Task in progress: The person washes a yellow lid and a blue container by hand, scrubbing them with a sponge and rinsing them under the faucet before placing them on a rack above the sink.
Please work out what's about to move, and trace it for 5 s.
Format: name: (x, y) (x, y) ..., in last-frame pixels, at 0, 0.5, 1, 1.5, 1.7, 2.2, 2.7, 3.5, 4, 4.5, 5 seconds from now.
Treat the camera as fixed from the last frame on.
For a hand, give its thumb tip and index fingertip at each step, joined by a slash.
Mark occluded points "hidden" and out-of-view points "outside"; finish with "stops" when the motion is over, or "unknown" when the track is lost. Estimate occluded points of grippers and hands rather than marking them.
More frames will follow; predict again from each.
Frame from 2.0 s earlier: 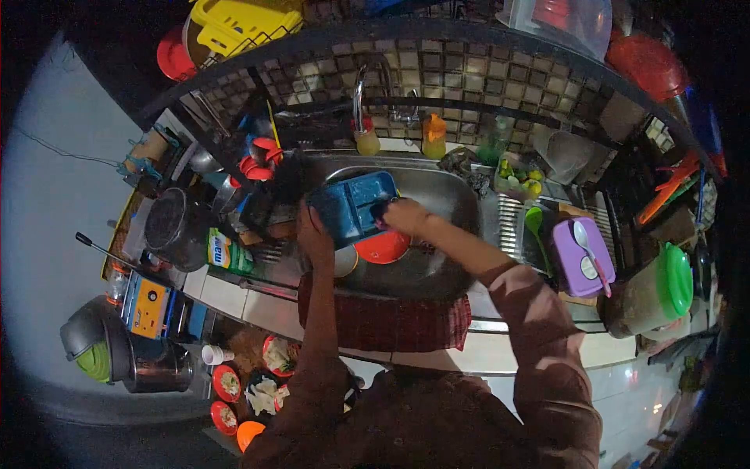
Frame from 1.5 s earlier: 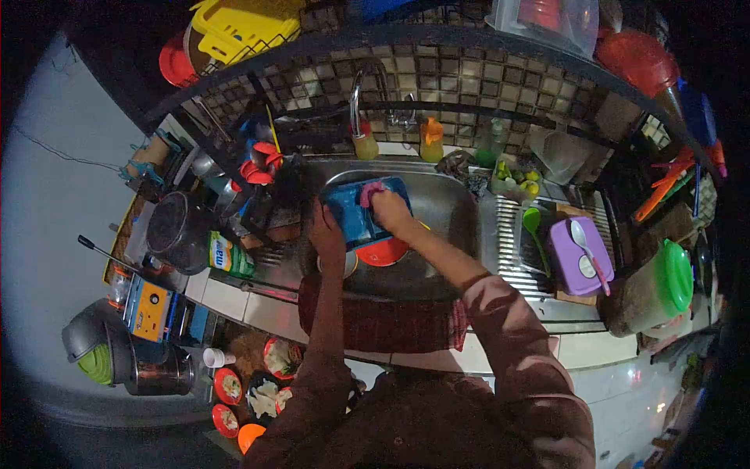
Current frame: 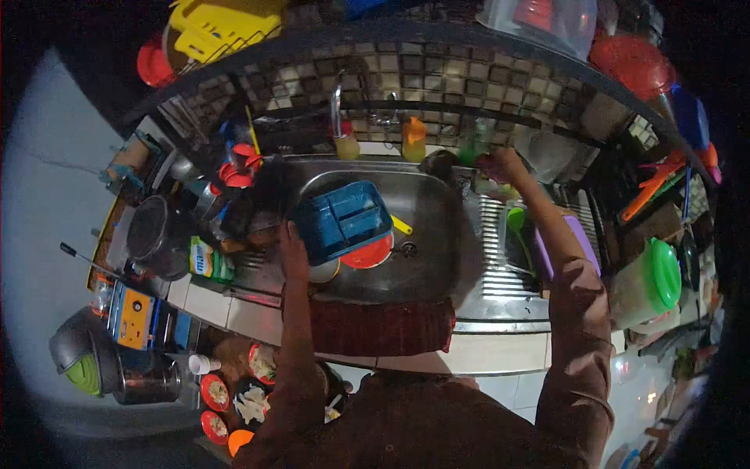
blue divided container: (342, 220) (354, 220) (338, 232) (324, 238) (306, 248) (308, 253) (369, 222) (368, 216) (340, 209) (343, 218) (358, 203)
left hand: (292, 222)/(289, 214) (302, 220)/(311, 226) (287, 235)/(292, 236) (276, 240)/(272, 235) (266, 260)/(255, 252) (262, 257)/(261, 254) (338, 203)/(330, 194) (342, 212)/(332, 197) (313, 203)/(300, 200) (302, 216)/(293, 210) (337, 193)/(321, 187)
right hand: (481, 165)/(483, 165) (424, 156)/(423, 146) (392, 130)/(396, 127) (322, 160)/(327, 161) (315, 187)/(321, 180) (306, 188)/(307, 185) (341, 189)/(342, 197) (334, 176)/(336, 172) (332, 169)/(336, 163) (347, 174)/(346, 169) (339, 171)/(333, 177)

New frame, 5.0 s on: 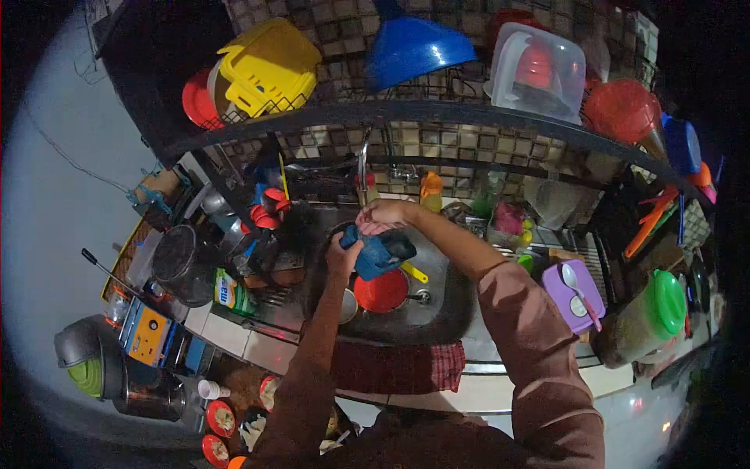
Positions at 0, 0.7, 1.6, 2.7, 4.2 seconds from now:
blue divided container: (379, 251) (372, 247) (363, 248) (386, 254) (372, 253)
left hand: (359, 241)/(344, 235) (366, 239)/(347, 228) (328, 285)/(328, 282) (332, 303)/(340, 301) (342, 320)/(350, 316)
right hand: (363, 221)/(357, 226) (370, 215)/(372, 219) (357, 204)/(360, 205) (369, 271)/(363, 263) (367, 295)/(361, 289)

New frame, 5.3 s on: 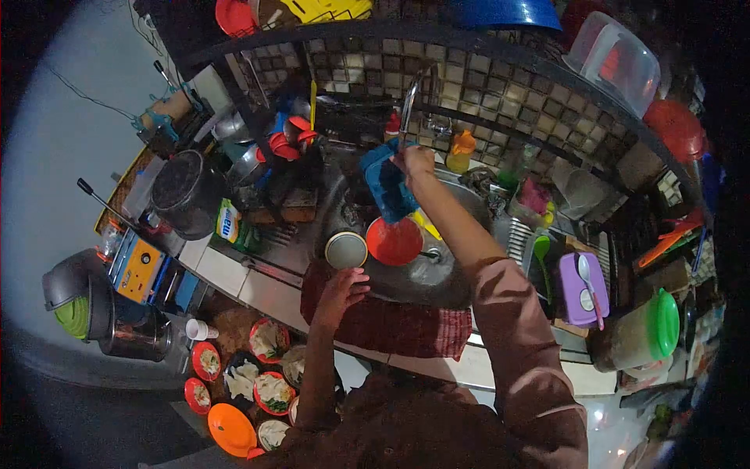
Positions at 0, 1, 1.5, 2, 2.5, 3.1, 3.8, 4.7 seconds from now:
blue divided container: (389, 182) (412, 185) (433, 209) (398, 198) (428, 189) (412, 194) (379, 200) (390, 207)
left hand: (351, 273)/(360, 271) (356, 215)/(363, 218) (411, 180)/(414, 190) (370, 184)/(374, 199) (403, 170)/(402, 175) (385, 208)/(379, 196) (365, 209)/(338, 189) (384, 188)/(358, 166)
right hand: (400, 145)/(399, 148) (406, 156)/(410, 160) (427, 170)/(426, 171) (372, 143)/(384, 148) (416, 164)/(424, 152) (426, 243)/(422, 239) (417, 238)/(410, 233) (395, 166)/(393, 168)

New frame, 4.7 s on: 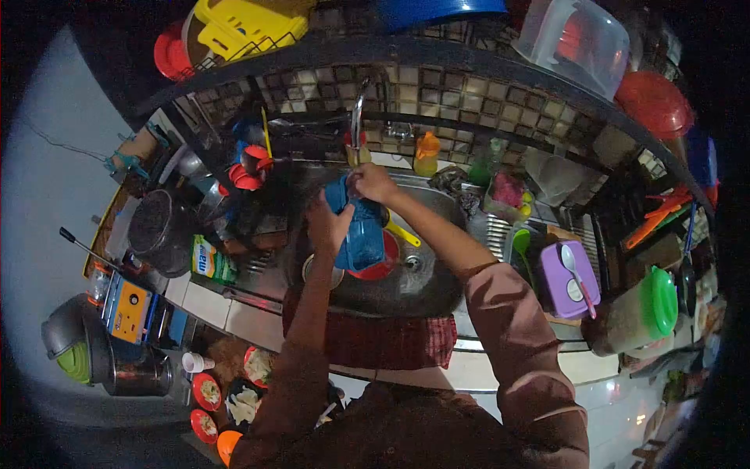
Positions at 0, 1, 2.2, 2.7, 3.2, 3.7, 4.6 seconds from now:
blue divided container: (355, 225) (383, 180) (365, 213) (367, 215) (351, 213) (340, 216) (337, 216)
pink sponge: (507, 189) (507, 189) (369, 236) (379, 224) (372, 224) (373, 219) (349, 239)
left hand: (347, 207)/(318, 188) (390, 203)/(363, 178) (350, 205)/(336, 186) (350, 206)/(334, 191) (325, 214)/(310, 202) (308, 223)/(293, 210) (298, 225)/(287, 221)
right hand: (355, 182)/(354, 185) (406, 155)/(408, 148) (378, 248)/(378, 241) (391, 235)/(386, 221) (376, 239)/(373, 236) (371, 239)/(370, 232) (361, 251)/(352, 248)

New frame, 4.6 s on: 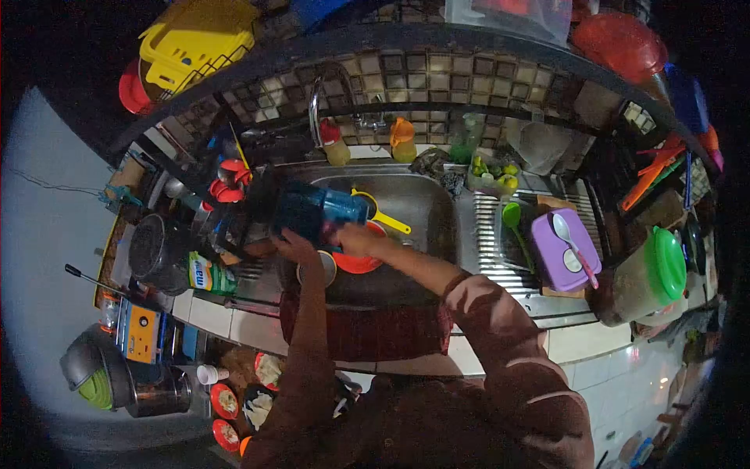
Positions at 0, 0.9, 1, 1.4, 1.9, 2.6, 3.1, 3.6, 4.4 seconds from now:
blue divided container: (319, 215) (335, 213) (334, 213) (319, 213) (349, 219) (344, 215) (332, 216) (331, 221) (357, 205)
pink sponge: (333, 236) (490, 168) stops
left hand: (282, 228)/(272, 227) (300, 216)/(289, 224) (315, 226)/(288, 221) (289, 221)/(272, 221) (319, 206)/(300, 196) (324, 199)/(310, 187) (319, 198)/(300, 187) (323, 195)/(302, 182) (325, 174)/(321, 163)
right hand: (346, 246)/(337, 244) (418, 163)/(409, 146) (387, 146)/(382, 129) (368, 126)/(376, 123) (323, 175)/(330, 180) (323, 186)/(328, 189) (332, 187)/(325, 179) (332, 184)/(330, 181) (323, 165)/(331, 158)

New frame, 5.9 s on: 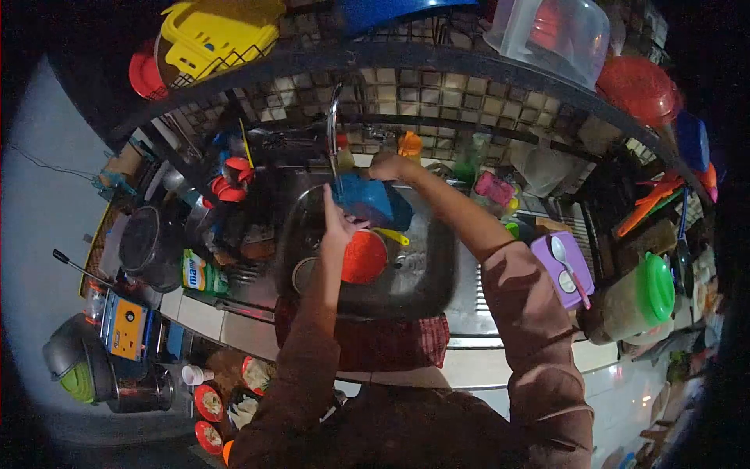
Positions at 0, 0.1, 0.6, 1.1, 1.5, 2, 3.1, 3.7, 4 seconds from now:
blue divided container: (374, 203) (373, 204) (341, 219) (366, 218) (358, 222) (355, 228) (348, 228) (353, 228) (348, 224)
left hand: (324, 190)/(346, 194) (328, 183)/(344, 188) (290, 212)/(326, 215) (320, 198)/(336, 190) (356, 212)/(341, 190) (335, 232)/(337, 223) (356, 217)/(339, 196) (357, 206)/(338, 193) (358, 211)/(338, 189)
right hand: (357, 178)/(371, 175) (361, 175)/(373, 172) (309, 190)/(310, 186) (342, 176)/(352, 170) (340, 167)/(344, 169) (341, 192)/(341, 188) (331, 185)/(334, 180) (325, 190)/(327, 187) (335, 190)/(336, 185)

